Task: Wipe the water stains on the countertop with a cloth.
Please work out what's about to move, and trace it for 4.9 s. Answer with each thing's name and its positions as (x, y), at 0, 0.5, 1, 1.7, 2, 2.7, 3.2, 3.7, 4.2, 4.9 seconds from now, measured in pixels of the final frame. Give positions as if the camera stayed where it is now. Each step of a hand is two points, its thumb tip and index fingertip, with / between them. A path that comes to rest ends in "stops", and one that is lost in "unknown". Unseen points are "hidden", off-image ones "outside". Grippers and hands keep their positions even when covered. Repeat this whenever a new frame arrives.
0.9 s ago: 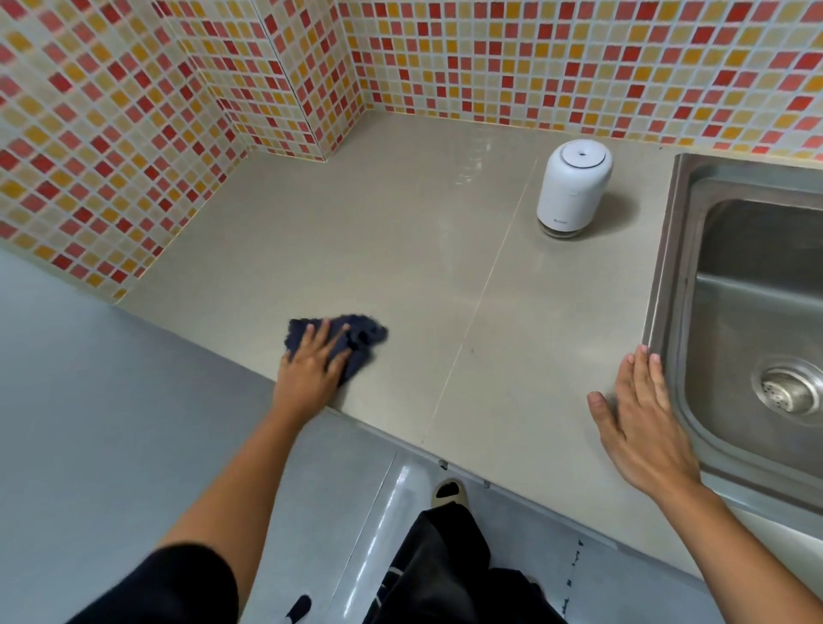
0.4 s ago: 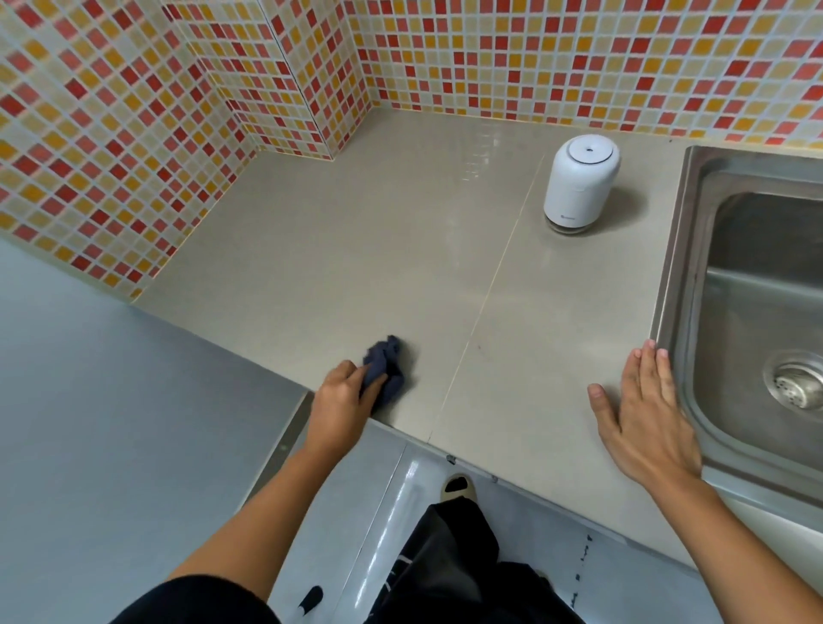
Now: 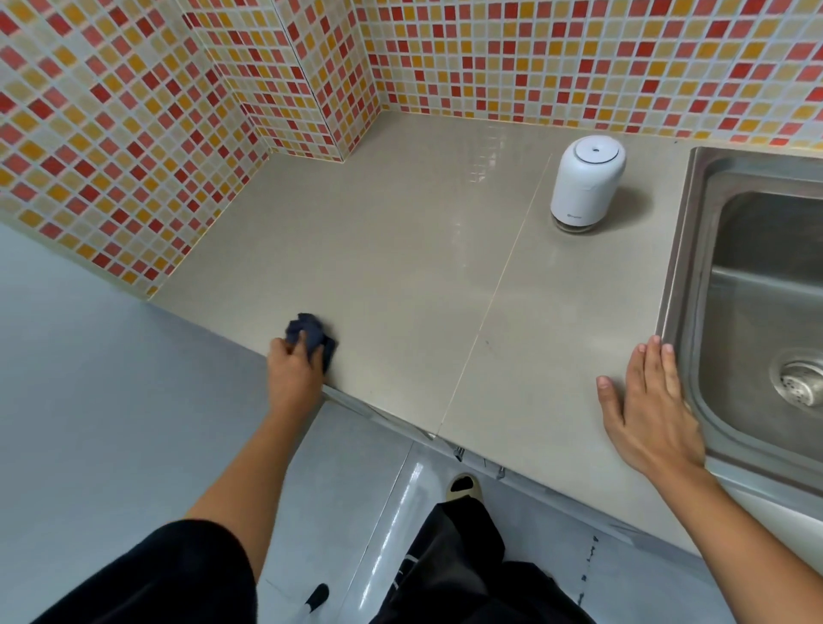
dark blue cloth: (310, 341) (376, 346) (481, 394) (471, 374) (604, 488) (475, 339) (505, 369) (568, 358) (662, 267) outside
left hand: (314, 349)/(301, 341) (386, 356)/(369, 339) (473, 417)/(477, 384) (483, 398)/(481, 365) (603, 519)/(617, 477) (469, 341)/(474, 316) (501, 384)/(516, 360) (562, 381)/(589, 359) (650, 285)/(674, 245) outside
right hand: (598, 376)/(644, 351) (609, 375)/(646, 346) (622, 374)/(640, 342) (692, 463)/(707, 415) (719, 471)/(727, 423) (647, 376)/(663, 336) (654, 358)/(670, 319) (658, 359)/(672, 319) (746, 269)/(709, 289) outside

